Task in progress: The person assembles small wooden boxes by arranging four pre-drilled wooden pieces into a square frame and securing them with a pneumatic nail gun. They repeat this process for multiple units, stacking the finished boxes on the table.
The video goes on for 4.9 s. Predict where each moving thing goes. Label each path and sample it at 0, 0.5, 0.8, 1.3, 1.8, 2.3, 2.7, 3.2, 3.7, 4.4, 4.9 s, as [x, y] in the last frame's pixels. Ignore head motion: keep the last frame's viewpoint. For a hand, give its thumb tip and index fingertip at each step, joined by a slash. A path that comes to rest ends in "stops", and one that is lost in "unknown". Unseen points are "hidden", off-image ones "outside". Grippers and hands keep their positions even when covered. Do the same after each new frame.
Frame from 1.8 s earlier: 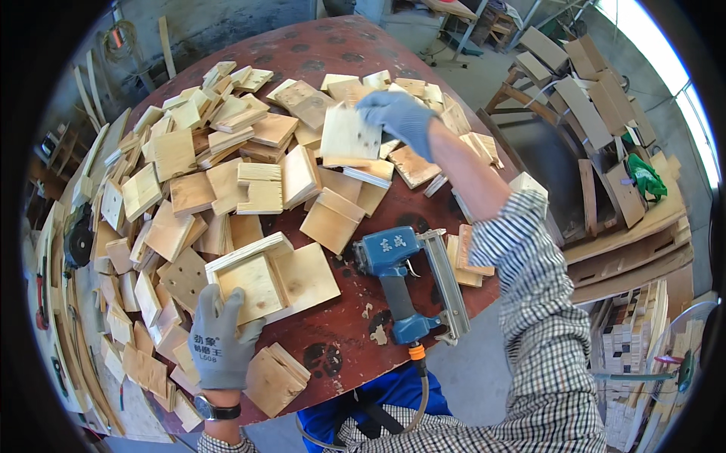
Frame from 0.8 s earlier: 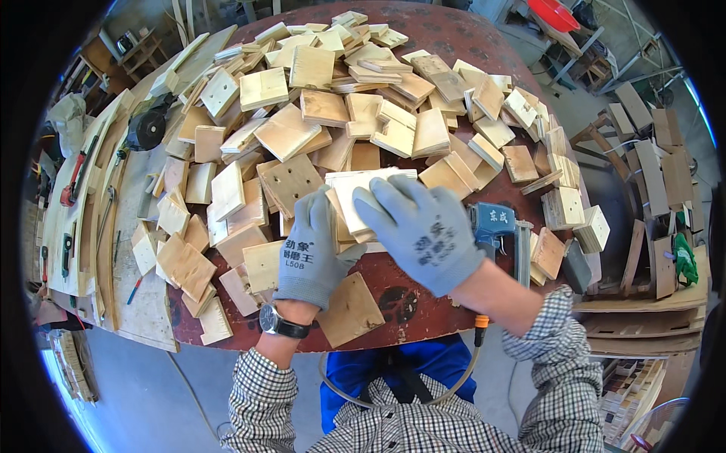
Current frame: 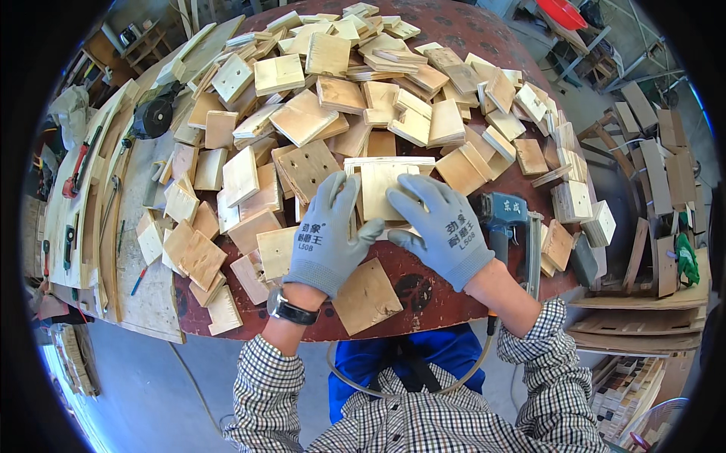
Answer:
pale plywood square with drilled holes: [386, 191] [389, 196] [383, 197] [380, 191] [384, 192] [381, 190] [382, 190] [380, 179] [377, 169] [378, 183] [368, 191]
thin tan plywood square: hidden hidden hidden hidden hidden hidden [420, 200] [420, 195] [448, 202] [537, 161] [529, 158]
left hand: [381, 222]/[350, 178] [368, 229]/[343, 186] [371, 234]/[354, 190] [362, 227]/[359, 185] [362, 231]/[340, 180] [365, 230]/[341, 181] [368, 224]/[357, 177] [363, 200]/[353, 169] [360, 181]/[356, 164] [357, 207]/[351, 180] [359, 220]/[357, 180]
right hand: [393, 240]/[394, 189] [400, 233]/[409, 186] [399, 230]/[401, 186] [390, 227]/[398, 183] [392, 224]/[402, 183] [392, 225]/[399, 180] [396, 231]/[427, 165] [400, 212]/[421, 166] [422, 203]/[428, 192] [551, 176]/[557, 171] [539, 195]/[551, 175]

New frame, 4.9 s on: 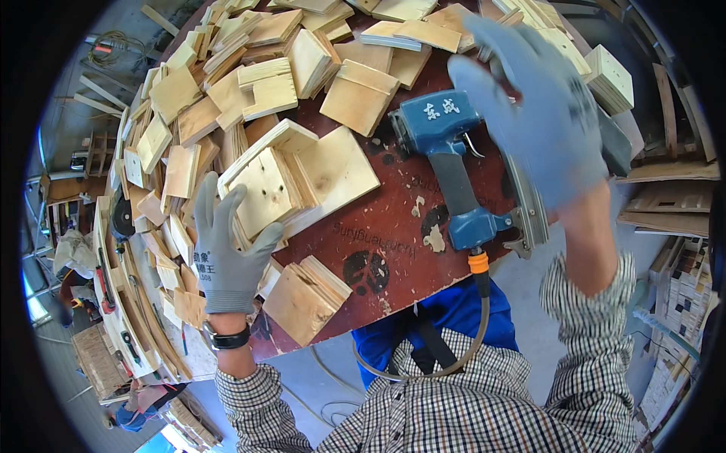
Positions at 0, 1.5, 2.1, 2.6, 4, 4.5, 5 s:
pale plywood square with drilled holes: [261, 190] [276, 184] [266, 186] [273, 199] [286, 197] stops
plywood piece with pinkish patches: hidden hidden [563, 5] [563, 5] [541, 16] [565, 7] outside
left hand: [271, 222]/[240, 190] [286, 229]/[265, 199] [273, 229]/[256, 206] [288, 237]/[249, 190] [308, 227]/[263, 171] [312, 224]/[264, 170] [314, 221]/[269, 165]
right hand: [465, 71]/[469, 29] [297, 211]/[304, 157] [290, 215]/[301, 163] [547, 37]/[544, 29] [555, 42]/[545, 15] [585, 35]/outside unknown

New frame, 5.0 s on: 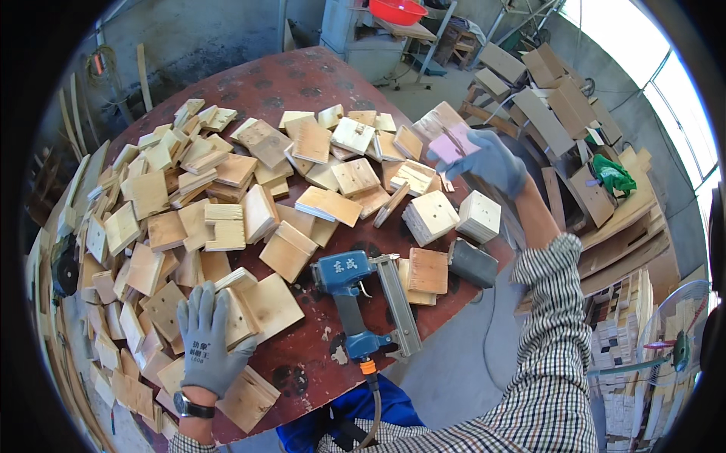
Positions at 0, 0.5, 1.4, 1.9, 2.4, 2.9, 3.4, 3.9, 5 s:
pale plywood square with drilled holes: [233, 317] [230, 309] [230, 319] [237, 326] [241, 330] [248, 327] [246, 324] [247, 324] [238, 312]
plywood piece with pinkish patches: [445, 130] [321, 258] [445, 167] [454, 184] hidden hidden hidden hidden hidden
plain pale plywood square: hidden hidden hidden hidden hidden [201, 168] [175, 184] [166, 214] [166, 214]
thin plywood square with splintered edge: hidden hidden hidden hidden hidden hidden hidden [159, 170] [237, 230]
left hand: [250, 340]/[219, 292] [246, 332]/[223, 285] [249, 344]/[223, 298] [259, 352]/[230, 312] [262, 356]/[237, 311] [267, 353]/[246, 310] [267, 348]/[245, 306] [269, 345]/[247, 304] [259, 334]/[232, 289]
right hand: [469, 133]/[440, 144] [367, 267]/[325, 287] [455, 170]/[463, 180] [461, 185]/[471, 188] [281, 128]/[299, 131] [164, 161]/[183, 147] [197, 165]/[198, 168] [151, 169]/[163, 169] [269, 245]/[272, 217]

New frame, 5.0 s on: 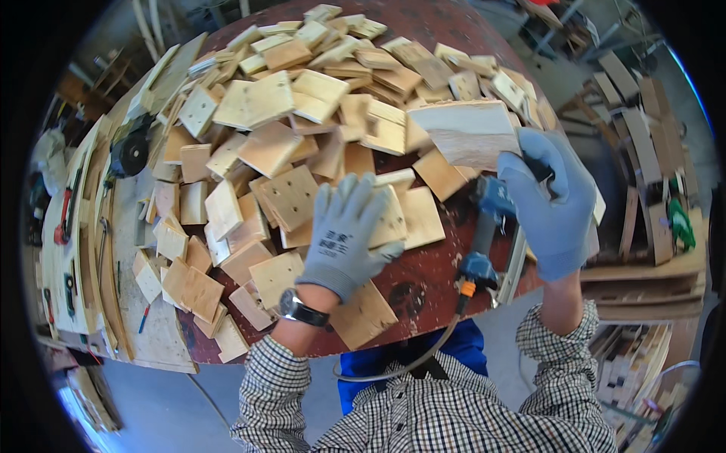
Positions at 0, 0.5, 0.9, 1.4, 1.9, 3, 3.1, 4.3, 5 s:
pale plywood square with drilled holes: [381, 217] [373, 204] [363, 185] [330, 197] [345, 200] [366, 214] stops
thin plywood square with splintered edge: [467, 134] [473, 208] [458, 234] [368, 221] [369, 220] hidden hidden hidden hidden
left hand: [395, 246]/[382, 192] [376, 235]/[371, 197] [349, 206]/[343, 181] [307, 223]/[300, 193] [334, 225]/[323, 198] [362, 245]/[350, 212] [360, 245]/[347, 215] [362, 236]/[358, 212] [354, 231]/[358, 206]
right hand: [505, 159]/[511, 137] [492, 232]/[496, 213] [470, 251]/[478, 237] [387, 254]/[381, 236] [390, 246]/[395, 210] [387, 240]/[389, 208] [388, 237]/[388, 209] [406, 241]/[393, 214] [396, 229]/[391, 215]

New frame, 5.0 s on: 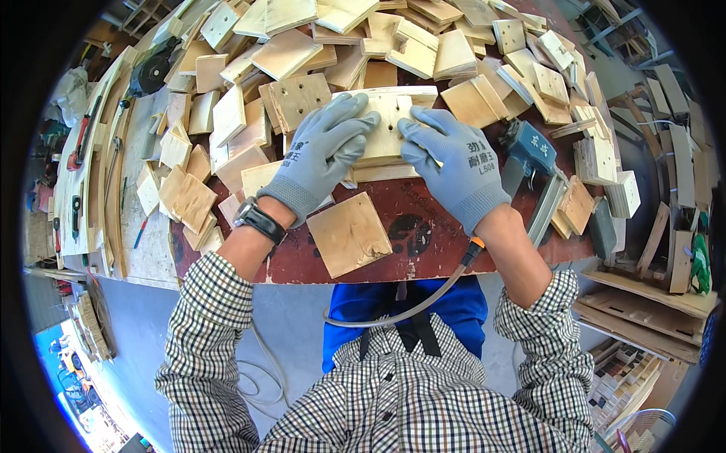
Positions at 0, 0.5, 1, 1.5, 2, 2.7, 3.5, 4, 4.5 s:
thick tan plywood block: [349, 234] [341, 234] [343, 241] [440, 129] [430, 129] [428, 126] [423, 125] [434, 111] [444, 117]
pale plywood square with drilled holes: [381, 127] [385, 124] [384, 127] [389, 127] [388, 126] [384, 123] [379, 103] [237, 43] [293, 255]
left hand: [362, 143]/[371, 117] [354, 142]/[373, 121] [365, 140]/[375, 125] [369, 146]/[387, 122] [370, 152]/[407, 123] [377, 143]/[374, 97] [366, 125]/[367, 99] [188, 86]/[206, 94] [253, 257]/[267, 275]
right hand: [409, 146]/[407, 130] [370, 260]/[349, 199] [372, 254]/[359, 192] [452, 162]/[459, 93] [448, 160]/[446, 94] [446, 161]/[444, 93] [444, 162]/[445, 89] [412, 175]/[420, 118] [406, 178]/[397, 137]

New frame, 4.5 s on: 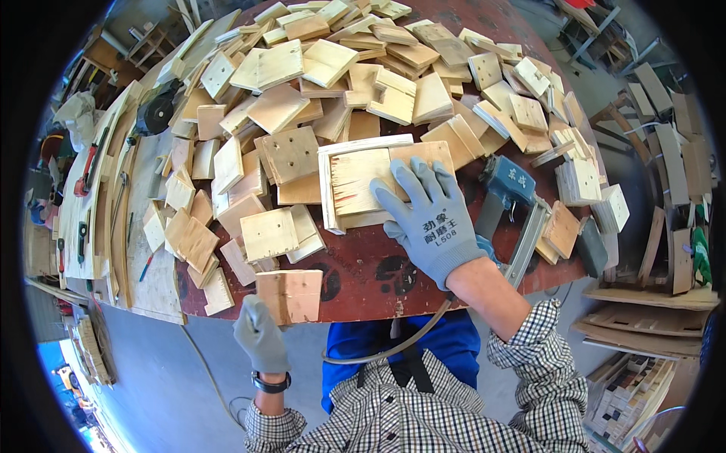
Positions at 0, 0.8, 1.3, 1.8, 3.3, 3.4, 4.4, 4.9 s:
blue pneumatic nail gun: [503, 210] [503, 210] [503, 210] [503, 210] [504, 209] [502, 207] [571, 282] [543, 264]
thick tan plywood block: [422, 162] [414, 172] [414, 172] [410, 169] [396, 272] [396, 272] [396, 272] [407, 272]
pale plywood square with drilled holes: [289, 297] [286, 264] stops
left hand: [252, 298]/[265, 314] [355, 248]/[346, 208] [364, 210]/[367, 169] [360, 208]/[387, 174] [358, 204]/[371, 172] [361, 206]/[373, 174] [347, 202]/[362, 162] [391, 295]/[412, 225]
right hand: [389, 223]/[379, 185] [428, 197]/[433, 148] [419, 202]/[424, 155] [415, 205]/[417, 152] [464, 209]/[508, 203] [464, 210]/[508, 203] [563, 277]/[553, 259] [531, 270]/[519, 261]

